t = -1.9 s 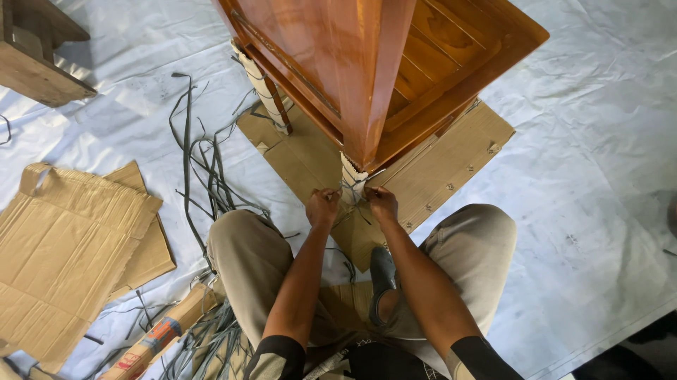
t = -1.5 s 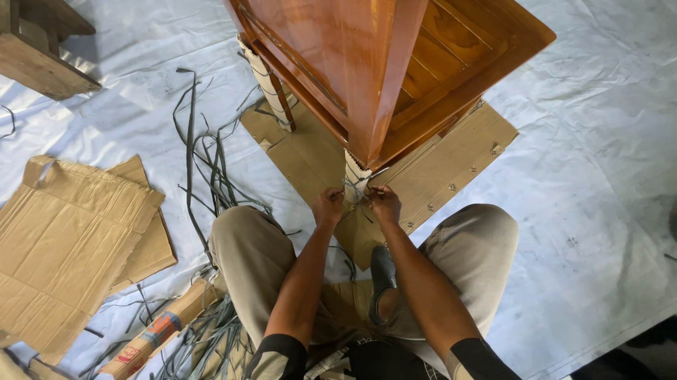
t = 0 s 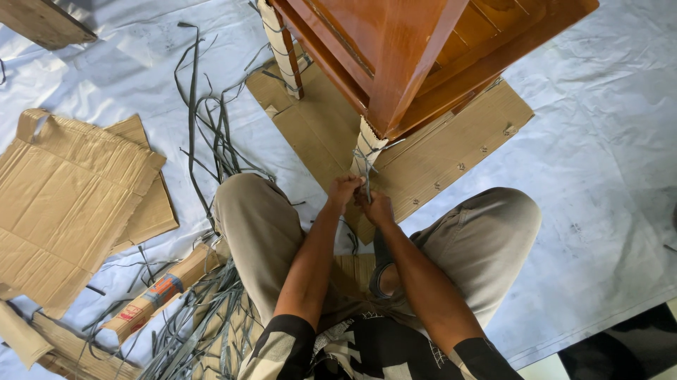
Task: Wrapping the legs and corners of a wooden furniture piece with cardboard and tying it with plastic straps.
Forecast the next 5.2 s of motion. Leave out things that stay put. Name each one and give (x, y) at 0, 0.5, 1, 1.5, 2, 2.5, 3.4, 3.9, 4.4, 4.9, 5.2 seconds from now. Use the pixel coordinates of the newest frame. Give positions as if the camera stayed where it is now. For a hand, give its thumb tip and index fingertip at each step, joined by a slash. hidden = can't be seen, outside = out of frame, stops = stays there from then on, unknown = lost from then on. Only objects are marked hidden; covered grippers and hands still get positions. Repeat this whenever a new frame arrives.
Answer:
left hand: (366, 181)/(362, 183) (365, 183)/(363, 184) (370, 177)/(365, 182) (364, 177)/(360, 183) (364, 178)/(358, 182) (364, 176)/(361, 181) (368, 181)/(365, 178) (368, 185)/(363, 178) (362, 168)/(356, 168) (352, 159)/(358, 172) (361, 168)/(364, 173)
right hand: (358, 196)/(361, 202) (396, 173)/(389, 176) (369, 173)/(370, 169) (366, 171)/(369, 171) (368, 166)/(372, 167) (367, 168)/(372, 168) (374, 183)/(371, 179) (375, 186)/(364, 173) (370, 178)/(368, 175) stops

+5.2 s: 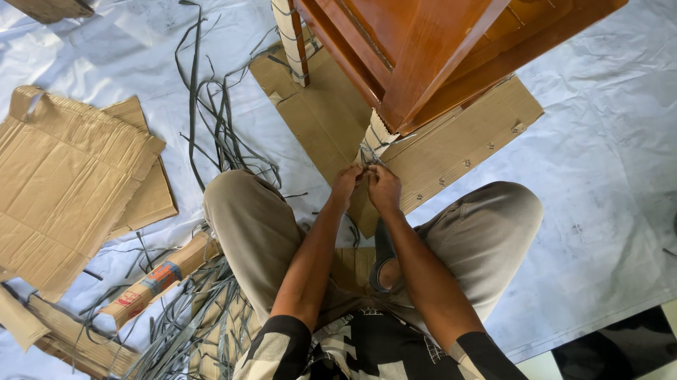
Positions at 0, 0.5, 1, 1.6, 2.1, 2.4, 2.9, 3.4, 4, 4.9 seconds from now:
left hand: (362, 163)/(365, 167) (362, 172)/(362, 169) (352, 167)/(353, 166) (348, 163)/(349, 163) (356, 178)/(360, 179) (356, 174)/(355, 175) (366, 165)/(364, 167) (366, 164)/(365, 166) (366, 163)/(368, 169) (362, 171)/(365, 165)
right hand: (371, 173)/(369, 169) (370, 177)/(367, 172) (383, 170)/(386, 168) (390, 168)/(391, 167) (367, 173)/(366, 167) stops

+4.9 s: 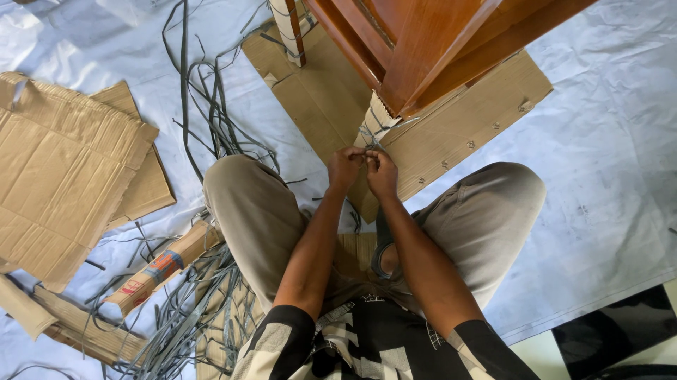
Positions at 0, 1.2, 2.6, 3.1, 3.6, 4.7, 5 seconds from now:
grey plastic strap: (371, 140) (371, 140) (351, 139) stops
left hand: (360, 157)/(363, 151) (363, 154)/(360, 147) (353, 172)/(353, 168) (313, 190)/(313, 187) (268, 217)/(269, 216) (249, 217)/(248, 214) (203, 202)/(194, 198)
right hand: (369, 160)/(367, 155) (381, 154)/(390, 153) (384, 169)/(381, 172) (331, 188)/(333, 192) (285, 212)/(287, 211) (269, 214)/(275, 202) (263, 219)/(270, 210)

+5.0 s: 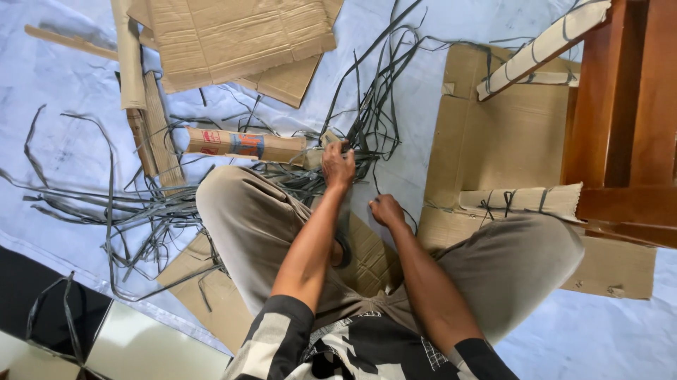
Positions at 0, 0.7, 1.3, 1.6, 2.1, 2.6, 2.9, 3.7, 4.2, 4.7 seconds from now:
grey plastic strap: (350, 137) (348, 101) (401, 175) (444, 218) (476, 269) (498, 262) (472, 260) (466, 244) (528, 250) (487, 228)
left hand: (351, 152)/(347, 143) (340, 113)/(339, 103) (400, 175)/(401, 175) (440, 222)/(442, 222) (465, 260)/(462, 258) (470, 258)/(462, 257) (476, 257)/(470, 252) (461, 224)/(456, 228) (498, 204)/(489, 206) (487, 199)/(499, 195)
right hand: (370, 202)/(377, 199) (382, 191)/(382, 189) (404, 188)/(400, 187) (454, 206)/(446, 203) (516, 273)/(513, 265) (509, 282)/(498, 276) (472, 265)/(465, 264) (469, 259)/(467, 262) (515, 278)/(511, 276) (490, 241)/(482, 240)

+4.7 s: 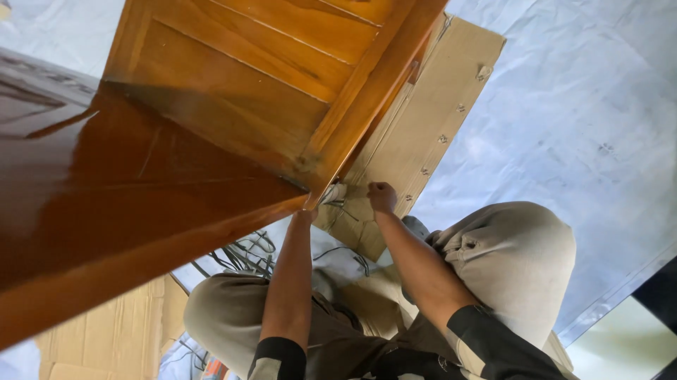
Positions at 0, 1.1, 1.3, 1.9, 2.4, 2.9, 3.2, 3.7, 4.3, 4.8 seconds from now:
grey plastic strap: (354, 186) (345, 162) (340, 169) (335, 198) (332, 205) (330, 209) (330, 209) (330, 217) (324, 215) (319, 210)
left hand: (320, 182)/(320, 169) (325, 187)/(320, 190) (324, 189)/(323, 189) (336, 227)/(339, 212) (338, 209)/(335, 211) (337, 224)/(335, 221) (343, 242)/(345, 233) (323, 235)/(324, 227) (328, 228)/(326, 226) (321, 217)/(321, 215)
right hand: (371, 184)/(370, 188) (360, 169)/(364, 171) (363, 180)/(366, 187) (346, 225)/(349, 225) (333, 239)/(342, 242) (331, 223)/(334, 217) (331, 222)/(332, 216) (337, 220)/(332, 215) (331, 224)/(327, 221) (323, 222)/(324, 221)

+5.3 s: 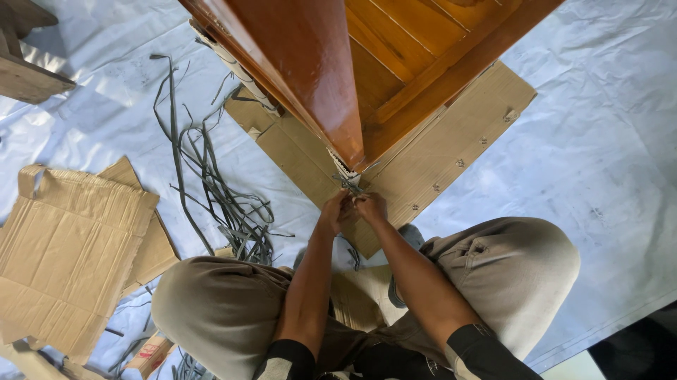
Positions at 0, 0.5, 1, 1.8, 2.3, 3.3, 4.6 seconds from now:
left hand: (348, 189)/(351, 195) (351, 199)/(348, 199) (331, 189)/(334, 189) (346, 204)/(345, 202) (358, 202)/(355, 197) (348, 198)/(353, 195) (357, 196)/(351, 191)
right hand: (357, 199)/(354, 203) (358, 199)/(357, 201) (373, 189)/(371, 187) (371, 197)/(373, 195) (362, 202)/(363, 200) (358, 193)/(356, 188) (362, 191)/(360, 186)

